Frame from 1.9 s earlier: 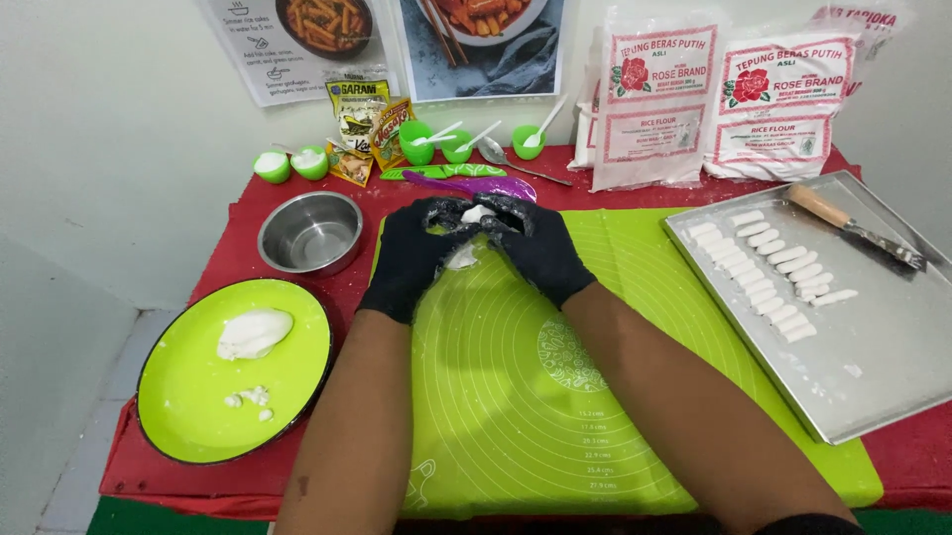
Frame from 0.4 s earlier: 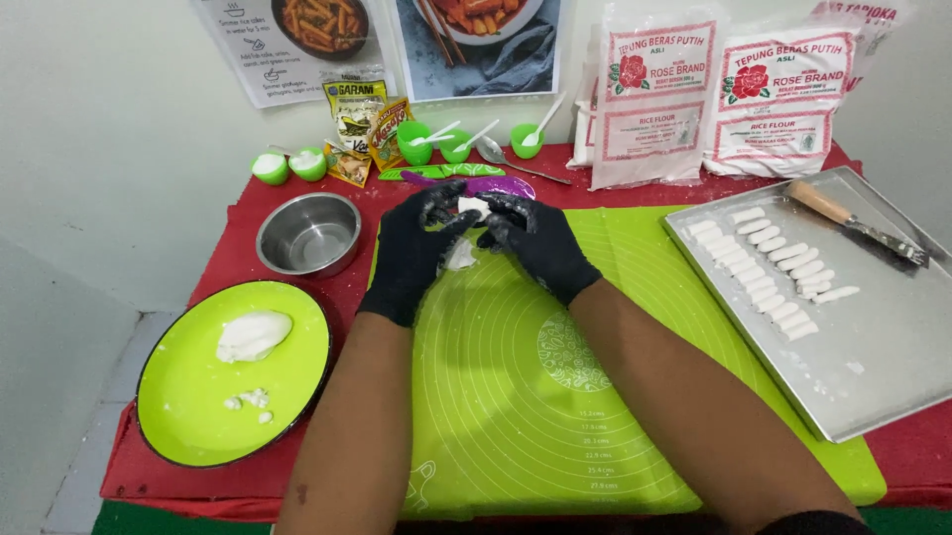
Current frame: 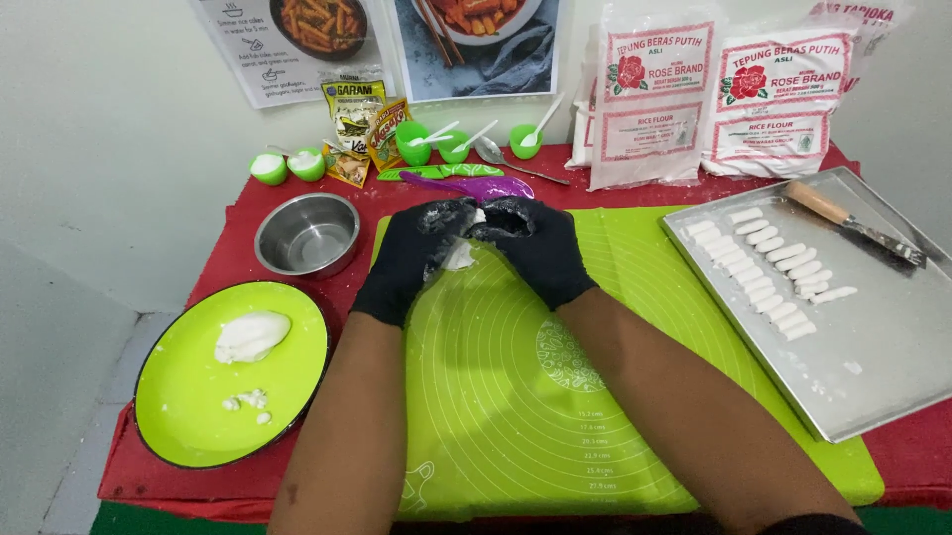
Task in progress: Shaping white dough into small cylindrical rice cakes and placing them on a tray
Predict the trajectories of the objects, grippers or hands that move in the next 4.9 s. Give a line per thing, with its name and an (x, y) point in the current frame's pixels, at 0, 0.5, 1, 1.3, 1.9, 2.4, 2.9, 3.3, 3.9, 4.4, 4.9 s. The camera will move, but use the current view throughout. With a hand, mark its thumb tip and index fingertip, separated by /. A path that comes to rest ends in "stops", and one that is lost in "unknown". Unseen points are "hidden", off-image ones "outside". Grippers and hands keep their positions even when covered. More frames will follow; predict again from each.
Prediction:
small white dough piece: (478, 215) (464, 208) (512, 204) (516, 205) (523, 208) (519, 211) (516, 215) (523, 221) (535, 230) (517, 234) hidden
left hand: (470, 226)/(467, 202) (474, 212)/(462, 195) (486, 213)/(466, 177) (479, 198)/(461, 168) (470, 192)/(460, 170) (476, 194)/(469, 175) (476, 186)/(465, 170) (477, 195)/(472, 178) stops
right hand: (476, 232)/(486, 205) (471, 237)/(481, 205) (491, 205)/(492, 184) (529, 195)/(517, 203) (505, 203)/(507, 177) (537, 176)/(540, 216) (505, 205)/(496, 200) (537, 174)/(542, 224) (529, 182)/(523, 221) (512, 193)/(496, 223) (499, 211)/(499, 189)

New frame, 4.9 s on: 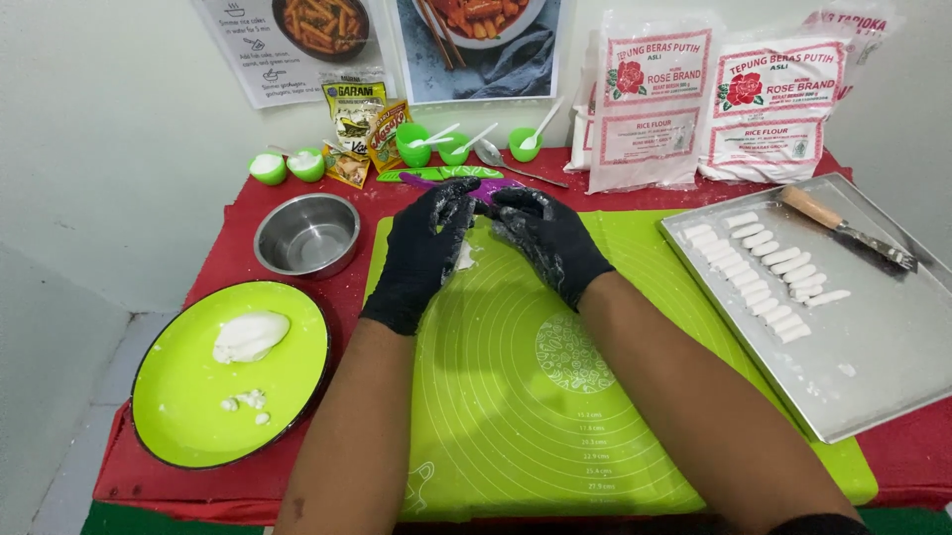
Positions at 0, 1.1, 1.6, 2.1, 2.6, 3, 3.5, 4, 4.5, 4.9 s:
small white dough piece: hidden hidden hidden hidden (521, 220) (523, 219) (526, 218) (528, 217) (518, 222) (494, 219)
right hand: (501, 212)/(500, 190) (491, 217)/(493, 206) (524, 195)/(526, 227) (533, 192)/(538, 218) (516, 198)/(493, 202) (526, 185)/(539, 223) (533, 179)/(539, 224) (525, 181)/(514, 210) (521, 197)/(507, 210) (478, 234)/(490, 202)

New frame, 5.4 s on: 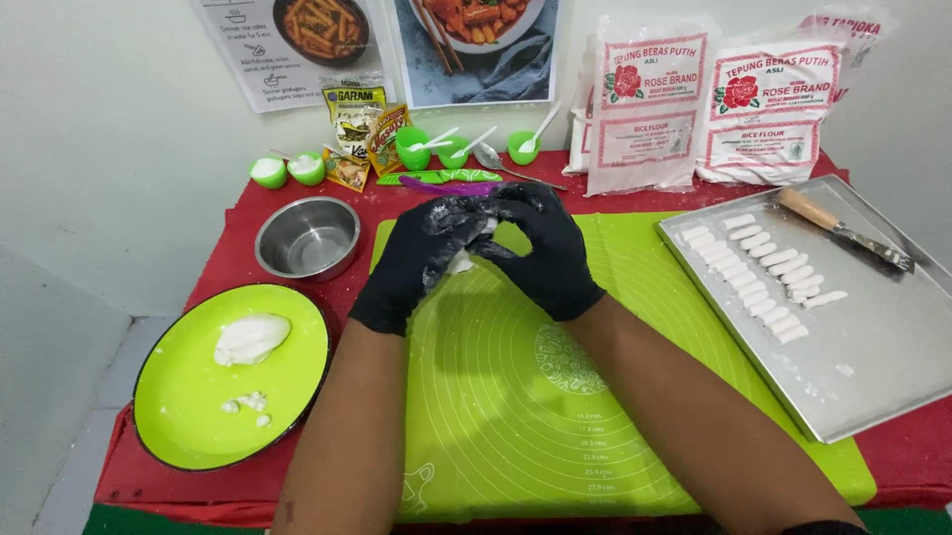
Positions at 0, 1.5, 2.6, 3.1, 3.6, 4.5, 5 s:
small white dough piece: (489, 224) (482, 214) (485, 221) (490, 220) (487, 216) (465, 203) (451, 190)
left hand: (487, 243)/(487, 211) (487, 216)/(474, 195) (478, 210)/(470, 187) (476, 216)/(473, 197) (488, 216)/(479, 197) (464, 196)/(471, 210) (445, 180)/(455, 187)
right hand: (472, 238)/(487, 209) (487, 225)/(487, 203) (482, 233)/(483, 210) (489, 225)/(488, 208) (485, 225)/(489, 210) (524, 201)/(495, 226) (507, 212)/(489, 235)

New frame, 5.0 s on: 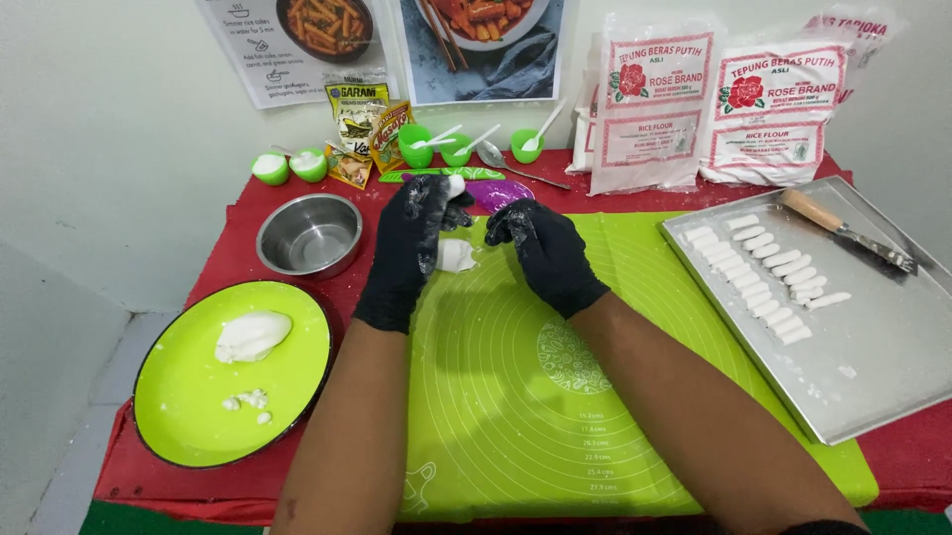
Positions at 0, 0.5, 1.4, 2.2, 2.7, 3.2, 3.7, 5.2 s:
small white dough piece: (455, 187) (449, 206) (481, 227) (493, 211) (494, 219) (594, 145) (561, 288) hidden
left hand: (449, 177)/(459, 184) (443, 179)/(462, 205) (498, 239)/(485, 195) (489, 213)/(477, 198) (488, 212)/(475, 205) (422, 172)/(431, 167) (424, 176)/(426, 179) (410, 194)/(424, 185)
right hand: (512, 210)/(493, 233) (505, 212)/(490, 238) (496, 225)/(493, 220) (487, 225)/(499, 194) (480, 229)/(488, 194) (593, 151)/(589, 122) (576, 294)/(554, 269) (553, 406)/(534, 324)

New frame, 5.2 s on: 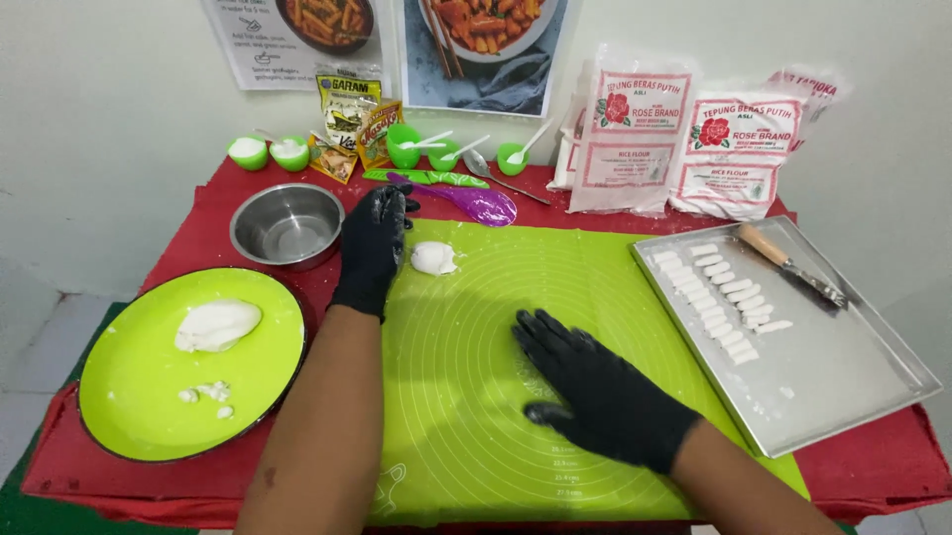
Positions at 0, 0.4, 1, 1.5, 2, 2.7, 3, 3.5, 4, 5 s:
small white dough piece: hidden (562, 363) hidden hidden (576, 376) (581, 376) (583, 376) (586, 377) hidden hidden
left hand: (396, 194)/(410, 187) (397, 198)/(412, 191) (408, 197)/(415, 191) (406, 203)/(418, 195) (406, 206)/(421, 199) (412, 202)/(417, 191) (415, 202)/(417, 196) (408, 208)/(423, 200) (408, 207)/(423, 200) (418, 202)/(420, 198)
right hand: (526, 413)/(513, 332) (587, 457)/(574, 389) (471, 334)/(469, 266) (519, 410)/(511, 329) (593, 475)/(572, 389) (460, 299)/(454, 254) (484, 349)/(480, 282) (616, 472)/(593, 407) (537, 422)/(526, 341) (507, 376)/(494, 304)

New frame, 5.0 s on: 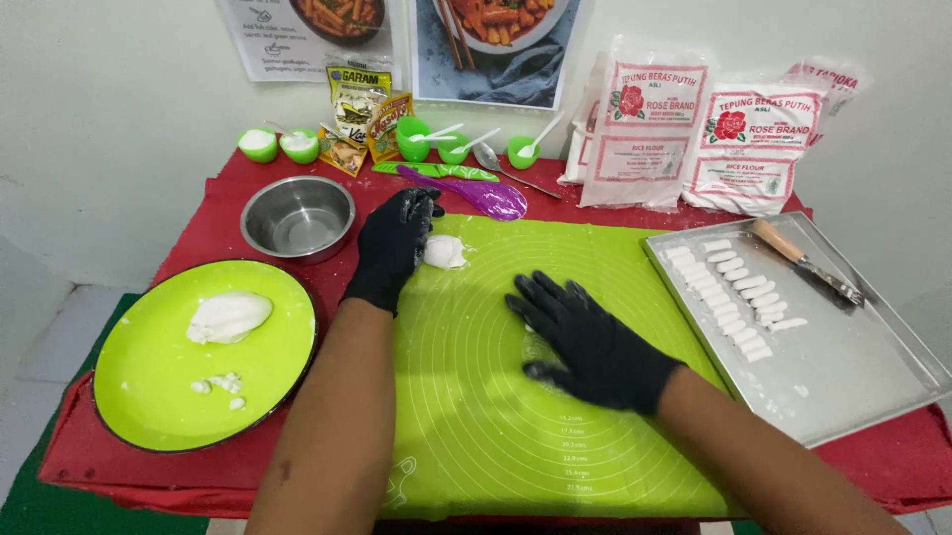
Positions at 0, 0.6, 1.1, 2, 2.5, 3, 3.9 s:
small white dough piece: hidden (594, 389) (581, 379) (556, 361) (591, 376) (586, 369) (576, 356)
right hand: (518, 371)/(507, 300) (616, 476)/(594, 400) (497, 347)/(491, 280) (580, 445)/(558, 361) (601, 482)/(583, 392) (486, 314)/(484, 258) (596, 467)/(571, 384)

